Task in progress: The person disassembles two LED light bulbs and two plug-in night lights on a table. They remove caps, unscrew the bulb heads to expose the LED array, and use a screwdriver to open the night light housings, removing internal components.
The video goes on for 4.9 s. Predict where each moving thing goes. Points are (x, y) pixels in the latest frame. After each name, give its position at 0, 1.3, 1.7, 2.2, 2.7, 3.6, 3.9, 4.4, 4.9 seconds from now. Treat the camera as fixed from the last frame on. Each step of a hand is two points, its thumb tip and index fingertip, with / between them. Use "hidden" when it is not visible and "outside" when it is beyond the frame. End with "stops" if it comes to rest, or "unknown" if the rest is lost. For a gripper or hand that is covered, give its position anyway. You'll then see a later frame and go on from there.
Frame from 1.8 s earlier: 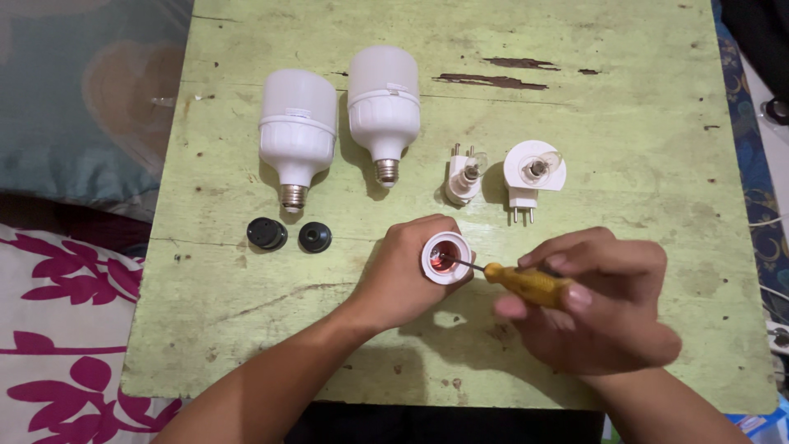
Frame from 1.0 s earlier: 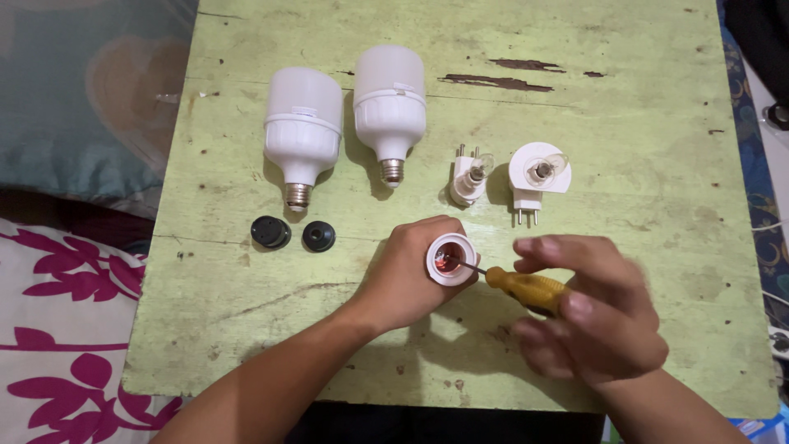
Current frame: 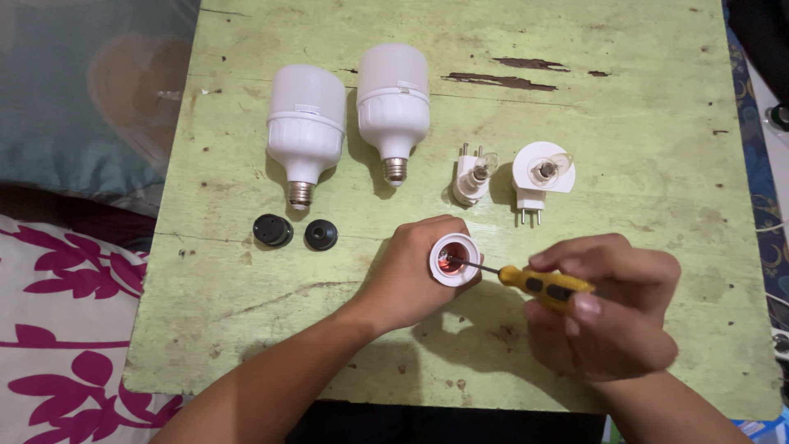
white plug-in lamp socket: (455, 259) (458, 252) (449, 247) (448, 236) (443, 247) (423, 230) (428, 234) stops
yellow-handled screwdriver: (536, 284) (600, 247) (594, 243) (612, 231) (607, 224) (553, 280) (545, 277) (558, 275) (538, 274)
left hand: (479, 274)/(462, 261) (458, 285)/(458, 224) (455, 279)/(463, 252) (471, 262)/(455, 212) (461, 279)/(463, 243) (407, 186)/(427, 193) (412, 190)/(435, 199) stops
right hand: (534, 292)/(584, 291) (587, 248)/(634, 209) (574, 243)/(626, 208) (596, 236)/(649, 193) (592, 224)/(636, 183) (552, 300)/(610, 286) (558, 304)/(607, 282) (583, 283)/(651, 282) (555, 279)/(600, 282)

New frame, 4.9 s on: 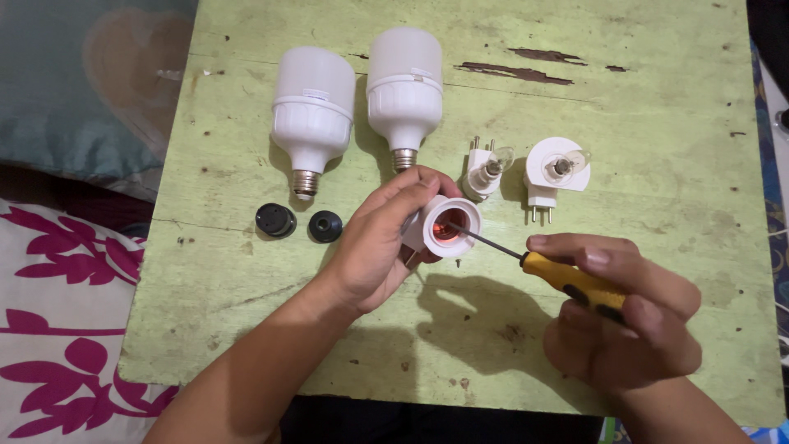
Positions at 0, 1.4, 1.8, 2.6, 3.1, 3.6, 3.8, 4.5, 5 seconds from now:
white plug-in lamp socket: (441, 227) (446, 229) (446, 229) (450, 233) (447, 233) (445, 230) (451, 240) stops
yellow-handled screwdriver: (561, 277) (540, 289) (539, 290) (568, 285) (536, 272) (533, 271) (528, 288) (542, 276) (538, 271)
left hand: (427, 181)/(451, 194) (432, 185)/(451, 200) (433, 185)/(451, 202) (438, 191)/(457, 207) (436, 191)/(459, 205) (433, 189)/(454, 204) (439, 198)/(457, 213) stops
right hand: (575, 282)/(633, 290) (559, 322)/(620, 327) (535, 313)/(618, 323) (574, 287)/(623, 287) (542, 292)/(593, 293) (541, 287)/(554, 288) (512, 322)/(545, 277) (528, 285)/(609, 293) (528, 296)/(621, 298)

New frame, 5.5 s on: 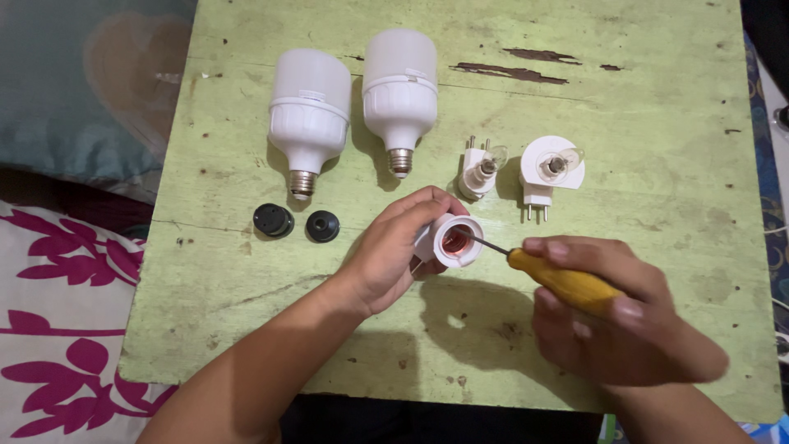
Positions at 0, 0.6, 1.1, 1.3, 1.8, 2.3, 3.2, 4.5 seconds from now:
yellow-handled screwdriver: (551, 275) (551, 283) (547, 283) (540, 273) (535, 272) (515, 278) (528, 266) (543, 268)
right hand: (548, 269)/(630, 284) (545, 278)/(627, 300) (541, 278)/(619, 295) (530, 279)/(607, 297) (521, 279)/(581, 274) (515, 301)/(529, 261) (517, 287)/(598, 289) (541, 279)/(609, 282)

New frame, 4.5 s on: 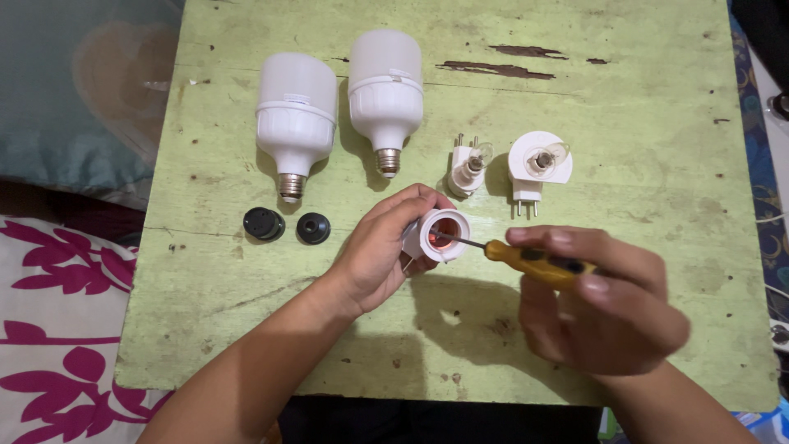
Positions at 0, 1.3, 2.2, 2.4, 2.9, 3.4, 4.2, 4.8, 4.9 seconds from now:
white plug-in lamp socket: (438, 236) (451, 246) (438, 236) (437, 235) (446, 234) (412, 214) (457, 248) (491, 226) (498, 227)
yellow-handled screwdriver: (526, 261) (654, 295) (662, 246) (656, 244) (642, 234) (605, 209) (508, 256) (557, 241) (567, 235)
left hand: (426, 193)/(448, 208) (460, 253)/(463, 230) (429, 192)/(446, 213) (427, 193)/(445, 211) (462, 236)/(457, 221) (396, 164)/(423, 172) (436, 195)/(464, 219) (445, 228)/(459, 172) (442, 189)/(439, 144)
right hand: (526, 273)/(588, 273) (680, 319)/(754, 312) (699, 252)/(729, 207) (681, 251)/(724, 214) (662, 242)/(751, 212) (628, 201)/(647, 158) (448, 287)/(467, 216) (493, 259)/(515, 190) (503, 255)/(528, 192)

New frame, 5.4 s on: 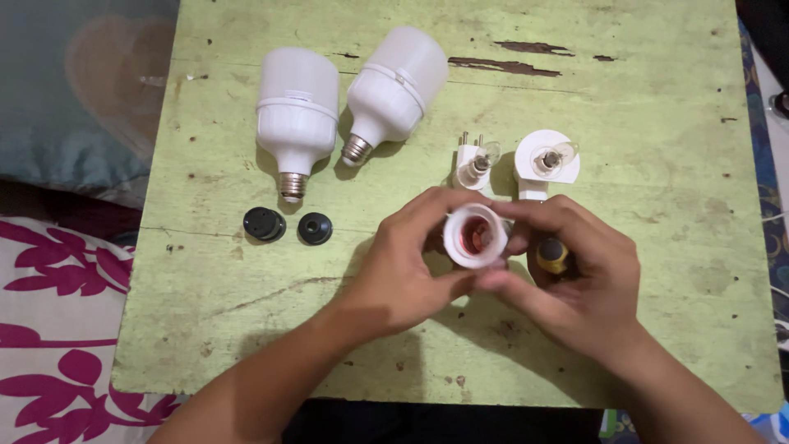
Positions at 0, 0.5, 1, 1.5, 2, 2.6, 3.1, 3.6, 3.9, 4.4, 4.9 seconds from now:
white plug-in lamp socket: (475, 236) (439, 221) (425, 253) (434, 257) (438, 256) (437, 255) (437, 252) (438, 249) (437, 252) (431, 248) (437, 214)
yellow-handled screwdriver: (552, 255) (619, 260) (596, 328) (563, 317) (544, 319) (531, 315) (550, 282) (554, 283) (550, 294) (561, 277) (568, 223)
left hand: (499, 279)/(493, 200) (417, 209)/(442, 169) (429, 187)/(435, 212) (437, 194)/(442, 220) (436, 193)/(443, 218) (431, 193)/(440, 218) (428, 190)/(439, 215) (425, 190)/(440, 215) (425, 190)/(440, 215) (419, 188)/(434, 213) (423, 157)/(436, 183)
right hand: (480, 275)/(502, 207) (633, 286)/(642, 231) (559, 345)/(614, 315) (568, 352)/(618, 308) (546, 362)/(573, 297) (524, 344)/(563, 331) (546, 283)/(626, 267) (564, 287)/(648, 280) (540, 318)/(641, 304) (559, 292)/(668, 286) (563, 238)/(664, 223)

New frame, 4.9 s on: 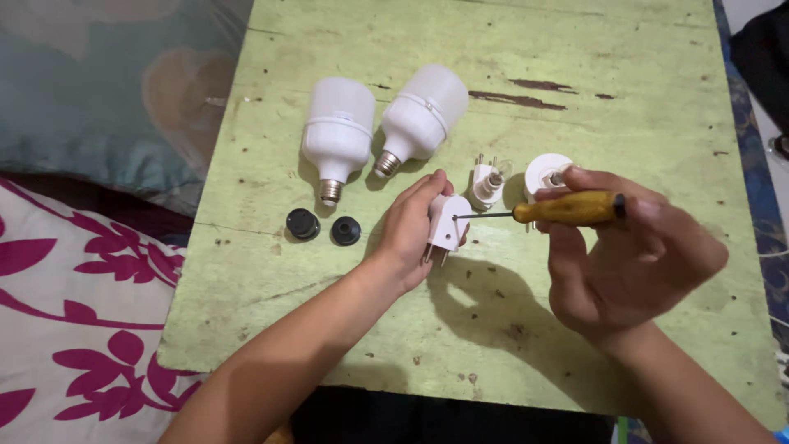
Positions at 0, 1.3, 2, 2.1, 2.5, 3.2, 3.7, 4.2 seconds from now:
yellow-handled screwdriver: (555, 211) (545, 204) (545, 208) (545, 215) (541, 216) (533, 234) (544, 226) (552, 225)
right hand: (553, 227)/(625, 205) (524, 220)/(603, 200) (544, 214)/(611, 211) (540, 222)/(620, 216) (534, 234)/(609, 219) (528, 240)/(600, 224) (533, 240)/(602, 223) (552, 229)/(628, 227)

